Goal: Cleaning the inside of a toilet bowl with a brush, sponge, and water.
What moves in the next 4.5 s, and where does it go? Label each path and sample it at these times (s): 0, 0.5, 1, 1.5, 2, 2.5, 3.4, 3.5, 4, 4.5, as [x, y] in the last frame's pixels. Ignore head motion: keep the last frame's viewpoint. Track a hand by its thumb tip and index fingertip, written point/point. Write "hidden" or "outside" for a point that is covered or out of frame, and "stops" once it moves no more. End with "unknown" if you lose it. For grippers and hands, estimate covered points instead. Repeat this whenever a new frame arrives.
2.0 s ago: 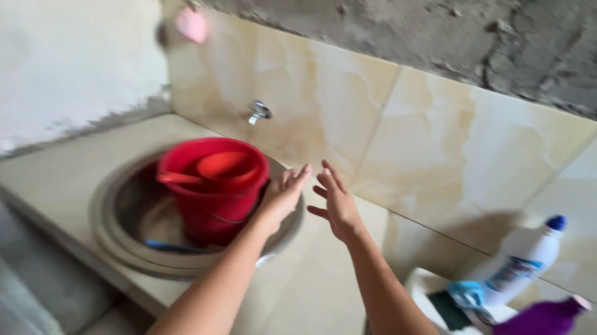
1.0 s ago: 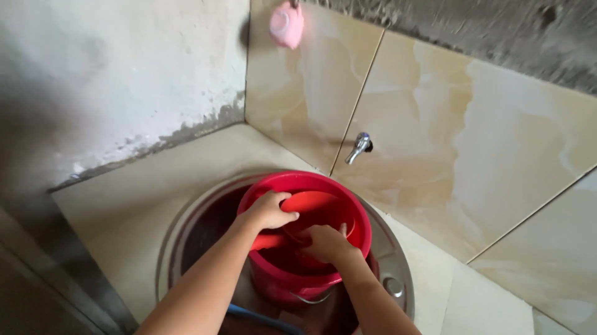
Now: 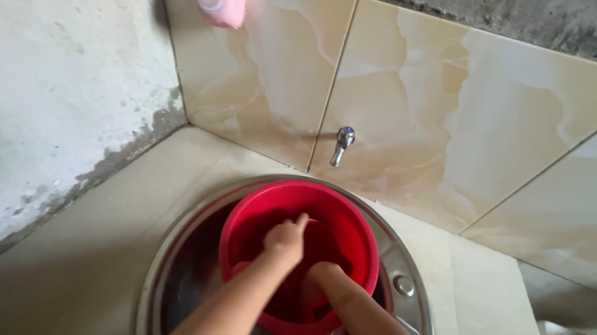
red plastic water dipper: [303, 256] [305, 262] [302, 266] [310, 259] [399, 248] outside outside outside outside outside
left hand: [290, 239]/[304, 217] [279, 248]/[294, 224] [286, 234]/[288, 231] [281, 233]/[286, 226] [348, 208]/[349, 213] outside outside outside outside outside
right hand: [280, 254]/[278, 245] [298, 276]/[296, 267] [309, 297]/[306, 288] [313, 307]/[315, 289] outside/[414, 311] outside outside outside outside unknown

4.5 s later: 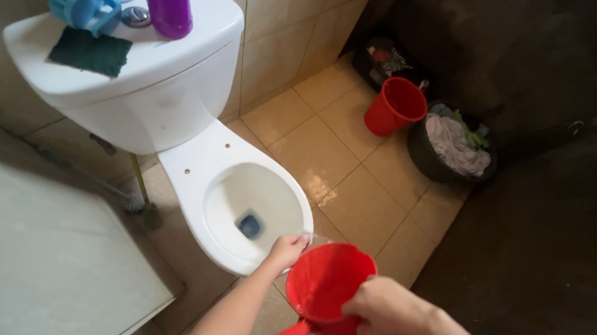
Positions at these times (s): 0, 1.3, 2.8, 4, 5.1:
red plastic water dipper: [328, 284] [319, 296] hidden hidden outside
left hand: [307, 237]/[305, 248] [300, 256]/[299, 258] outside outside unknown
right hand: [364, 328]/[354, 318] [354, 322]/[340, 321] unknown

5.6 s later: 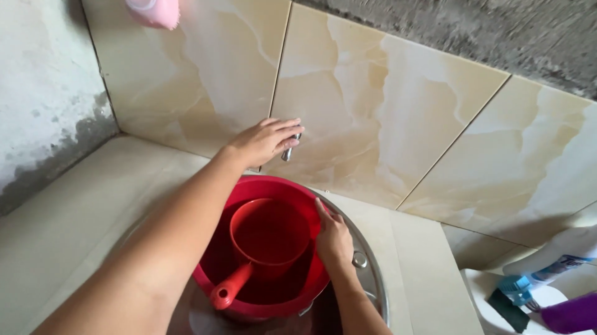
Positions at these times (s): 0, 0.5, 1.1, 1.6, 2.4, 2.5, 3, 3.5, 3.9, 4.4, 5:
red plastic water dipper: [269, 238] [269, 238] [269, 238] [267, 241] [265, 251] [267, 252] [274, 254] [271, 250] [300, 242] outside outside
left hand: [296, 143]/[301, 129] [310, 150]/[301, 140] [294, 169]/[272, 142] [269, 208]/[270, 196] [253, 220]/[266, 209] [256, 222]/[269, 209] [261, 224]/[272, 210] [250, 228]/[258, 218] [264, 207]/[272, 197] [443, 230]/[440, 219] outside
right hand: [325, 227]/[318, 199] [323, 218]/[317, 197] [321, 217]/[315, 194] [319, 220]/[312, 194] [268, 275]/[259, 259] [267, 275]/[259, 261] [264, 272]/[261, 268] [291, 279]/[284, 271] [316, 267]/[311, 249] outside outside

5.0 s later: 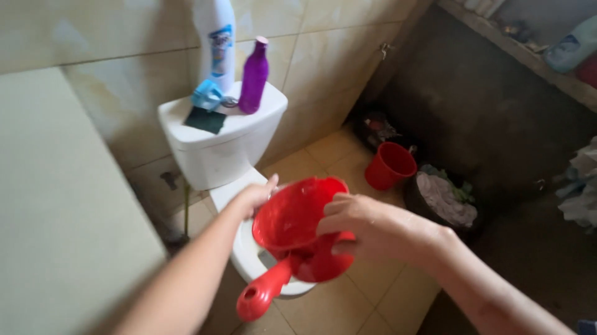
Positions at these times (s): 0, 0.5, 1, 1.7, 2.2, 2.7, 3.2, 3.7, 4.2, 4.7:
red plastic water dipper: [300, 226] [332, 208] [376, 206] [401, 279] [388, 203] [94, 145] hidden hidden outside hidden
left hand: [274, 175]/[278, 198] [265, 178]/[264, 192] [323, 175]/[325, 178] [334, 246]/[333, 253] [331, 171]/[334, 180] [83, 58]/[124, 84] unknown
right hand: [339, 257]/[321, 242] [349, 226]/[336, 216] [396, 226]/[385, 212] [421, 289]/[410, 274] [412, 225]/[397, 202] [199, 192]/[180, 155] unknown

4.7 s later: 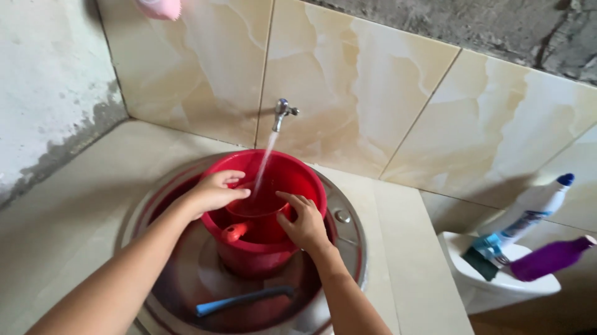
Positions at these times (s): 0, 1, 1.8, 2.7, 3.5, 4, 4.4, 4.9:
dark green scouring pad: [479, 263] [479, 263] [479, 263] [495, 264] [511, 258] [508, 236] [494, 226] [507, 229]
purple plastic bottle: [548, 260] [548, 260] [548, 260] [548, 260] [548, 260] [555, 252] [580, 232] outside
left hand: [248, 194]/[245, 176] [264, 200]/[257, 180] [304, 201]/[301, 180] [509, 268]/[502, 257] [518, 253]/[510, 249] [519, 231]/[509, 229] [505, 226]/[498, 225] [517, 224]/[521, 228]
right hand: [281, 217]/[279, 192] [284, 226]/[281, 199] [326, 204]/[326, 186] [541, 271]/[540, 259] [575, 273]/[537, 267] [570, 263]/[529, 249] [588, 228]/[558, 228] outside

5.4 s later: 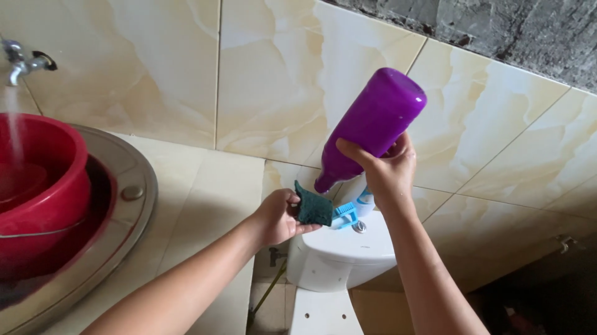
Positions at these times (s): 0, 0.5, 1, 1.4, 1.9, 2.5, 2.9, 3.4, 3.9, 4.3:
dark green scouring pad: [313, 207] [317, 210] [324, 207] [327, 204] [332, 202] [352, 209] [355, 202] [345, 195] [354, 198] [330, 201]
purple plastic bottle: [373, 126] [365, 128] [376, 133] [387, 135] [389, 142] [407, 147] [386, 201] [403, 220] stops
left hand: [296, 199]/[310, 199] [300, 202]/[316, 202] [305, 198]/[322, 202] [306, 194]/[323, 200] [309, 192]/[325, 198] [326, 201]/[343, 207] [328, 200]/[344, 206] [316, 196]/[330, 201] [326, 201]/[339, 204] [304, 202]/[315, 204]
right hand: [343, 144]/[366, 126] [338, 144]/[362, 126] [349, 144]/[370, 134] [361, 144]/[382, 135] [367, 150]/[387, 138] [378, 159]/[400, 144] [403, 193]/[382, 196] [400, 214]/[391, 214] [397, 229]/[381, 218] [335, 193]/[318, 194]

